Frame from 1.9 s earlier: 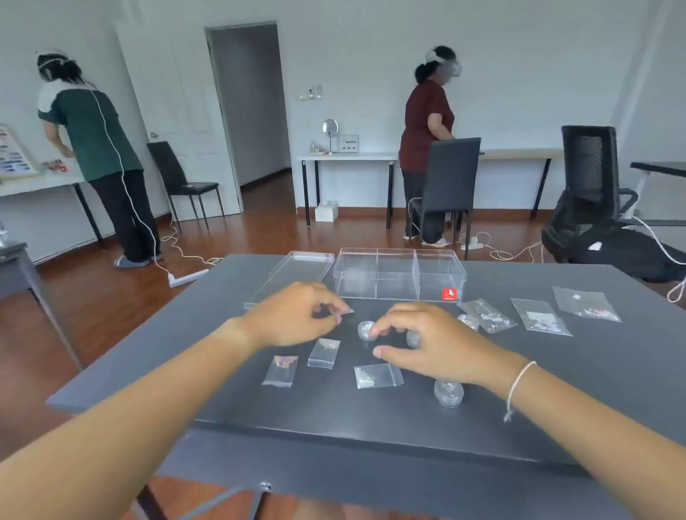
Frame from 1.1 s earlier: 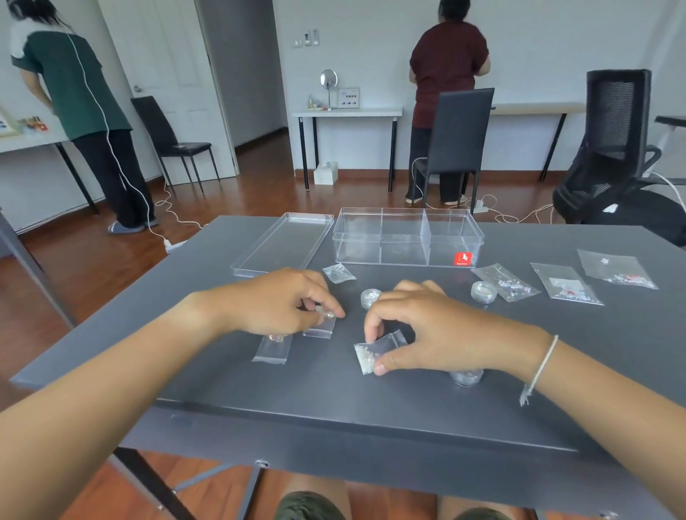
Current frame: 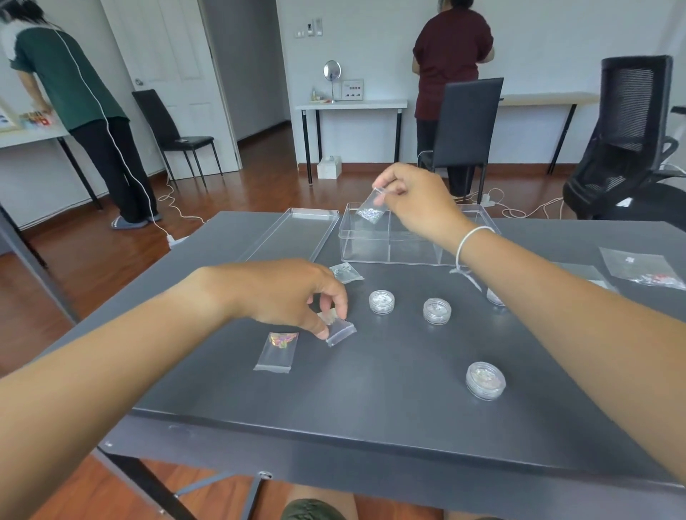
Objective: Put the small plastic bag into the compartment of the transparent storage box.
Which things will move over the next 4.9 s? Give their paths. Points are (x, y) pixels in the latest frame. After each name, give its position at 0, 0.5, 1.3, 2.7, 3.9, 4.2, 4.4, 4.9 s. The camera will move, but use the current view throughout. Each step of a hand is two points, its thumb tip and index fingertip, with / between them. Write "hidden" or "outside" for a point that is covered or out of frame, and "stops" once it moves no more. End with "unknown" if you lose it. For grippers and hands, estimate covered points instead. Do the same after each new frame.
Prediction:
small bag of white beads: (373, 207) (373, 242) (376, 249) stops
small bag of pale glitter: (338, 328) (336, 315) (360, 204) (372, 246) stops
small bag of pink and orange pieces: (278, 352) (278, 352) (278, 352) (278, 352) (286, 344) (309, 300) (324, 249) (361, 217)
small bag of silver pieces: (346, 273) (346, 273) (346, 273) (346, 273) (341, 275) (350, 256) (373, 227) (403, 215)
left hand: (335, 335)/(351, 322) (339, 322)/(337, 313) (354, 195)/(359, 195) (324, 290)/(338, 279) (285, 349)/(291, 341) (300, 294)/(305, 298) (319, 234)/(324, 235) (353, 204)/(368, 202)
right hand: (382, 196)/(373, 191) (374, 213)/(364, 226) (412, 215)/(398, 193) (362, 250)/(348, 240) (348, 267)/(347, 279) (357, 240)/(352, 249) (383, 206)/(376, 211) (418, 202)/(406, 195)

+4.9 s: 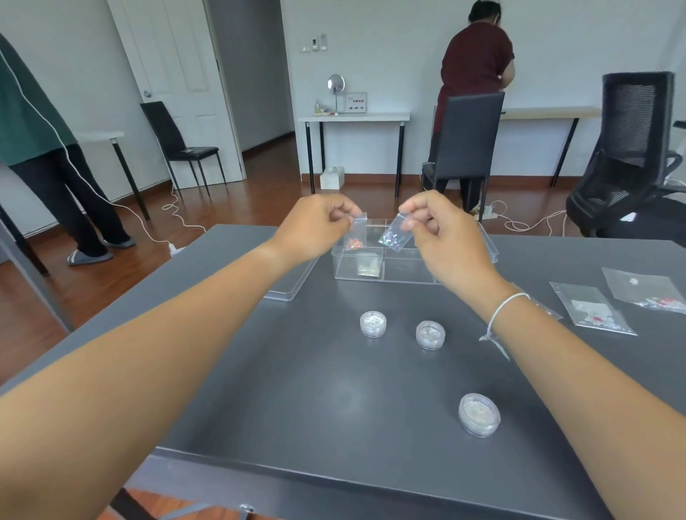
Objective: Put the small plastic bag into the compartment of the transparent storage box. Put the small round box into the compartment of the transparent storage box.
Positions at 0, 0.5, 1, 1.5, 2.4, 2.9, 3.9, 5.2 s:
small bag of pink and orange pieces: (355, 234) (350, 259) (346, 264) stops
small bag of silver pieces: (397, 234) (398, 238) (397, 240) (391, 234) (363, 260) (368, 266) stops
small round clear jar: (373, 324) (373, 324) (373, 324) (373, 324) (373, 324) (373, 324) (373, 322) (403, 238)
small round clear jar: (430, 335) (430, 335) (430, 335) (430, 335) (430, 335) (430, 335) (431, 325) (462, 238)
left hand: (346, 221)/(362, 219) (346, 236)/(363, 240) (349, 234)/(359, 237) (346, 241)/(349, 239) (337, 242)/(342, 234) (343, 243)/(349, 232) (390, 338)/(390, 320) (406, 245)/(408, 235)
right hand: (411, 221)/(399, 214) (411, 226)/(398, 219) (407, 229)/(395, 222) (402, 223)/(390, 215) (362, 232)/(349, 242) (390, 251)/(376, 253) (421, 340)/(414, 322) (449, 244)/(452, 226)

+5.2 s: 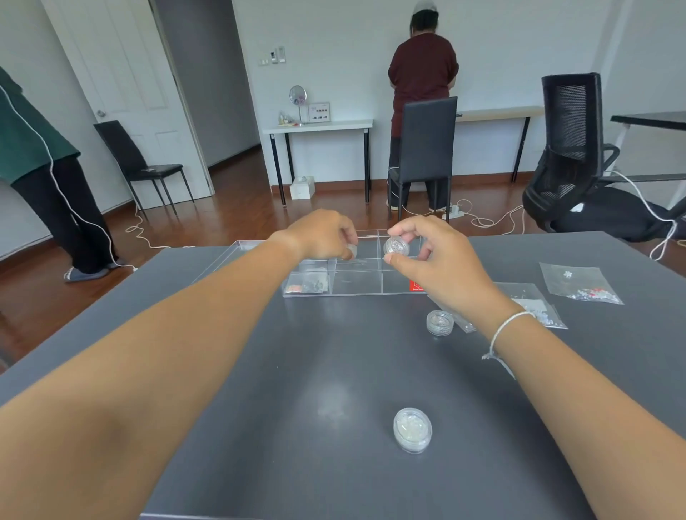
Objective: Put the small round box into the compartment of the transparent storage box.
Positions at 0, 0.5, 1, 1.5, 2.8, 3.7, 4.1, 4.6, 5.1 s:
small round clear jar: (350, 250) (346, 260) stops
small round clear jar: (396, 248) (393, 249) (381, 239) (361, 257) (364, 263) stops
small round clear jar: (439, 323) (439, 323) (439, 323) (439, 323) (439, 323) (418, 313) (406, 285) (378, 243) (381, 240)
small round clear jar with cream contents: (413, 429) (413, 429) (413, 429) (413, 429) (413, 429) (394, 392) (364, 319) (348, 249) (344, 265)
left hand: (353, 257)/(356, 246) (352, 256)/(354, 247) (301, 267)/(302, 259) (289, 266)/(290, 269) (391, 343)/(400, 335) (399, 409)/(420, 390) (370, 327)/(384, 307) (355, 251)/(359, 244) (351, 264)/(359, 260)
right hand: (386, 255)/(387, 237) (383, 258)/(383, 236) (372, 242)/(374, 236) (354, 257)/(362, 251) (411, 311)/(414, 308) (408, 319)/(400, 308) (398, 293)/(395, 279) (370, 246)/(371, 236) (374, 243)/(375, 230)

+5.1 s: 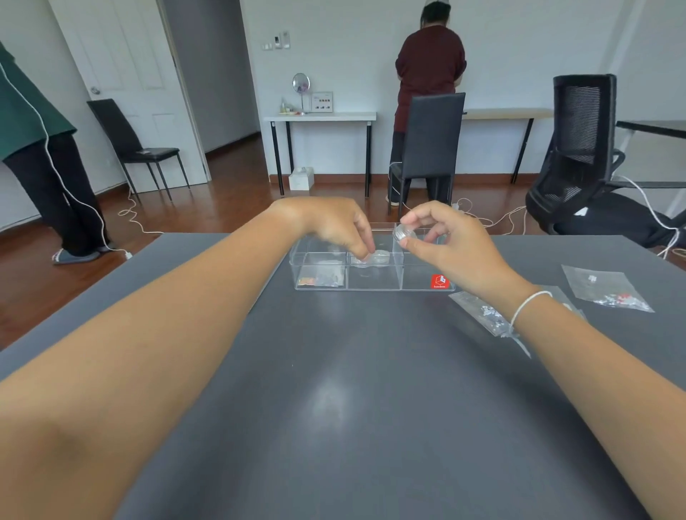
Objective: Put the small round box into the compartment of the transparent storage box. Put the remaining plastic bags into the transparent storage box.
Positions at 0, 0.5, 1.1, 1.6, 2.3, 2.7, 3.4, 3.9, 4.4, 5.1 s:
small round clear jar: (404, 234) (406, 240) (381, 252) (381, 264) (386, 271) stops
clear bag of silver gems: (482, 314) (482, 314) (482, 314) (482, 314) (482, 314) (482, 314) (497, 317) (484, 319) (458, 246) (425, 237)
clear bag of gems with white label: (562, 301) (562, 301) (562, 301) (562, 301) (562, 301) (562, 301) (552, 314) (568, 297) (563, 282) (548, 286)
left hand: (369, 258)/(377, 254) (370, 255)/(375, 252) (310, 254)/(312, 249) (310, 257)/(306, 262) (323, 246)/(330, 241) (433, 281)/(443, 270) (504, 328)/(509, 312) (490, 326)/(499, 328) (444, 233)/(462, 234) (426, 215)/(435, 216)
right hand: (397, 237)/(400, 222) (399, 243)/(399, 229) (372, 254)/(376, 248) (373, 267)/(375, 261) (452, 243)/(454, 246) (520, 281)/(524, 275) (517, 304)/(509, 265) (541, 265)/(527, 233) (555, 256)/(546, 218) (542, 261)/(524, 225)

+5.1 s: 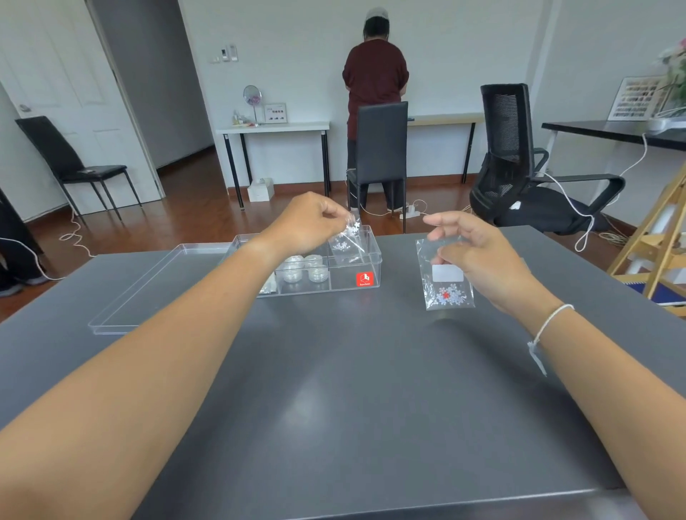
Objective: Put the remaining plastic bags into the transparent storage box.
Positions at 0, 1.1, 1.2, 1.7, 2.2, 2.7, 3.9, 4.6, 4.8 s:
clear bag of silver gems: (348, 239) (349, 272) (349, 272) (349, 272) hidden hidden hidden hidden hidden
clear bag of gems with white label: (445, 274) (393, 238) (384, 224) (350, 227) (352, 262) (350, 274) stops
clear bag of red and silver gems: (514, 269) (514, 269) (514, 269) (514, 269) (514, 269) (514, 269) (469, 274) (397, 236) (372, 225)
left hand: (345, 219)/(355, 220) (274, 248)/(283, 235) (257, 258)/(267, 244) (236, 259)/(236, 252) (237, 260)/(236, 254) (238, 261)/(238, 258) (238, 265)/(240, 260) stops
right hand: (444, 253)/(422, 222) (402, 220)/(398, 205) (393, 206)/(392, 193) (357, 205)/(352, 198) (351, 226)/(341, 221) (407, 240)/(394, 230) (459, 265)/(459, 253) (385, 204)/(389, 195) (389, 213)/(371, 187)

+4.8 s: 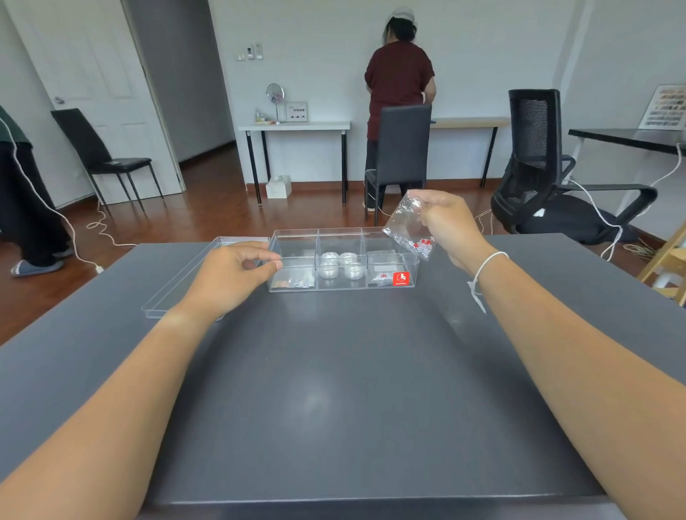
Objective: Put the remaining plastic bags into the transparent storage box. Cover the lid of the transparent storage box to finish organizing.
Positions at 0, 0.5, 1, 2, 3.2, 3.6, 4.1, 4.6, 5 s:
clear bag of red and silver gems: (411, 226) (395, 224) (389, 253) stops
transparent rectangular box lid: (195, 278) (195, 278) (195, 278) (195, 278) (265, 223) (328, 227) (336, 207) (339, 211) (334, 212)
left hand: (281, 262)/(286, 255) (281, 261)/(286, 255) (281, 261)/(286, 256) (241, 255)/(228, 241) (224, 266)/(235, 220) (269, 257)/(287, 219) (239, 195)/(259, 197) (265, 236)/(256, 193) (273, 251)/(252, 202)
right hand: (428, 216)/(410, 189) (420, 204)/(393, 193) (390, 225)/(372, 229) (384, 219)/(371, 221) (366, 224)/(373, 180) (388, 214)/(385, 188) (408, 198)/(409, 190) (409, 190)/(428, 187) (410, 203)/(409, 181)

